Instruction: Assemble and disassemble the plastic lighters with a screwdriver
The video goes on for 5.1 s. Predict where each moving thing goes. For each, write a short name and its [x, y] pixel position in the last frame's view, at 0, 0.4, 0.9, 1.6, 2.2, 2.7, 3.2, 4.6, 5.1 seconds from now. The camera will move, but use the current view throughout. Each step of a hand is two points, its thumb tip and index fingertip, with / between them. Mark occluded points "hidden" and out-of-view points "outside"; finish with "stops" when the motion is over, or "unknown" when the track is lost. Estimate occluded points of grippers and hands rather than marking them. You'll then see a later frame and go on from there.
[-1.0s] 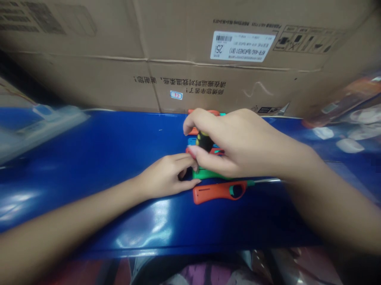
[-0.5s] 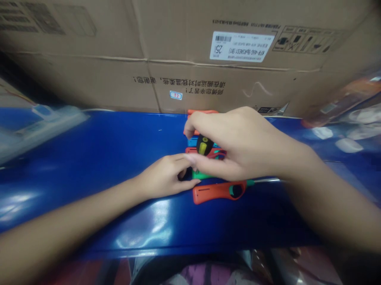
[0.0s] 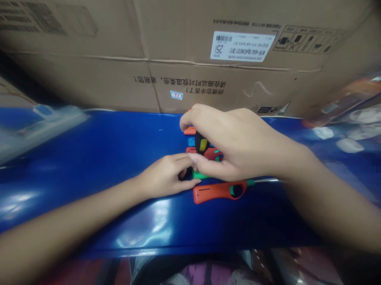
black and yellow screwdriver: [202, 144] [204, 147] [205, 144] [216, 164] [215, 165] [214, 165] [214, 166] [215, 167] [206, 127]
left hand: [198, 180]/[194, 175] [199, 180]/[197, 173] [199, 181]/[195, 174] [198, 181]/[197, 174] [198, 175]/[195, 174] [195, 160]/[188, 165] [161, 132]/[157, 135] [194, 165]/[196, 160] [195, 168]/[202, 160]
right hand: [198, 151]/[185, 132] [198, 151]/[183, 137] [204, 151]/[186, 137] [216, 177]/[222, 171] [216, 178]/[222, 171] [218, 179]/[222, 173] [218, 180]/[224, 176] [212, 182]/[227, 176] [196, 137]/[191, 129]

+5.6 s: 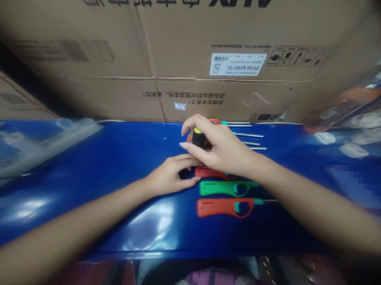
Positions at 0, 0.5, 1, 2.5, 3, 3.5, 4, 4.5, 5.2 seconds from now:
black and yellow screwdriver: [198, 139] [200, 141] [204, 144] [203, 143] [205, 141] [204, 142] [205, 142] [203, 141] [209, 142]
right hand: [187, 145]/[183, 136] [197, 145]/[187, 133] [191, 143]/[197, 144] [199, 145]/[193, 138] [197, 143]/[195, 137] [194, 143]/[196, 136] [198, 144]/[198, 132] [198, 144]/[196, 133] [199, 141]/[202, 137]

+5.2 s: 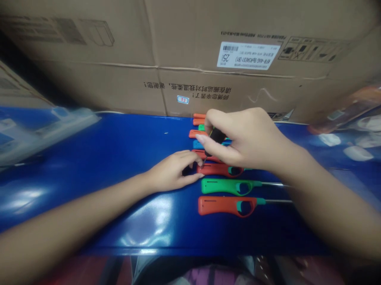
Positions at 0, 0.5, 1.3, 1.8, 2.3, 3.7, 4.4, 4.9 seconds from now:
black and yellow screwdriver: [215, 138] [210, 135] [214, 140] [209, 140] [211, 138] [213, 139] [211, 138] [210, 132]
right hand: [205, 136]/[208, 132] [206, 137]/[202, 127] [200, 142]/[206, 135] [206, 143]/[195, 130] [204, 141]/[201, 132] [208, 140]/[203, 132] [206, 142]/[201, 129] [209, 138]/[197, 123]

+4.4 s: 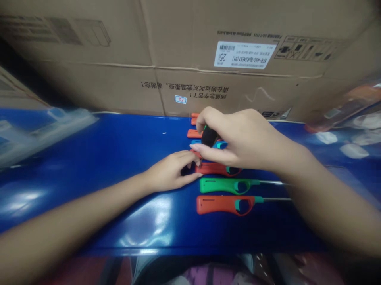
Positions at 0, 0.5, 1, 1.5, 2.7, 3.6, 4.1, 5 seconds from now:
black and yellow screwdriver: [208, 138] [207, 131] [210, 157] [208, 166] [212, 166] [211, 166] [212, 166] [213, 122]
left hand: [200, 176]/[199, 169] [201, 175]/[200, 169] [198, 175]/[198, 170] [200, 169]/[198, 170] [181, 132]/[173, 139] [165, 127]/[159, 134] [167, 126]/[160, 134] [197, 165]/[204, 155]
right hand: [203, 142]/[199, 128] [207, 137]/[194, 123] [211, 165]/[212, 165] [211, 174]/[214, 174] [221, 171]/[221, 174] [220, 173]/[220, 174] [220, 173]/[220, 175] [197, 126]/[199, 126]

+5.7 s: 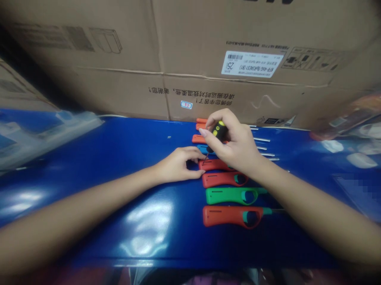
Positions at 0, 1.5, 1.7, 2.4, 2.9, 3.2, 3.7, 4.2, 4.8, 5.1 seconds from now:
black and yellow screwdriver: [218, 133] [209, 134] [207, 134] [211, 132] [210, 132] [211, 134] stops
right hand: [204, 131]/[206, 128] [199, 129]/[202, 132] [196, 136]/[198, 136] [202, 128]/[205, 126] [203, 132]/[202, 130] [206, 131]/[202, 128] [208, 135]/[203, 133] [207, 134]/[204, 130] [207, 138]/[202, 134] [206, 138]/[202, 132]

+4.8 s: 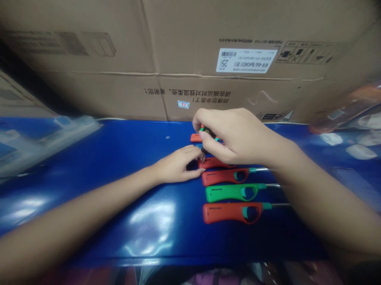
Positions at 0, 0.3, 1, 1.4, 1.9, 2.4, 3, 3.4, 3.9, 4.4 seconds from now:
right hand: [202, 136]/[198, 133] [202, 136]/[198, 131] [203, 135]/[199, 132] [202, 136]/[199, 131] [204, 136]/[197, 130] [203, 134]/[199, 127] [206, 135]/[198, 127] [204, 139]/[196, 127] [207, 135]/[200, 126] [208, 136]/[198, 124]

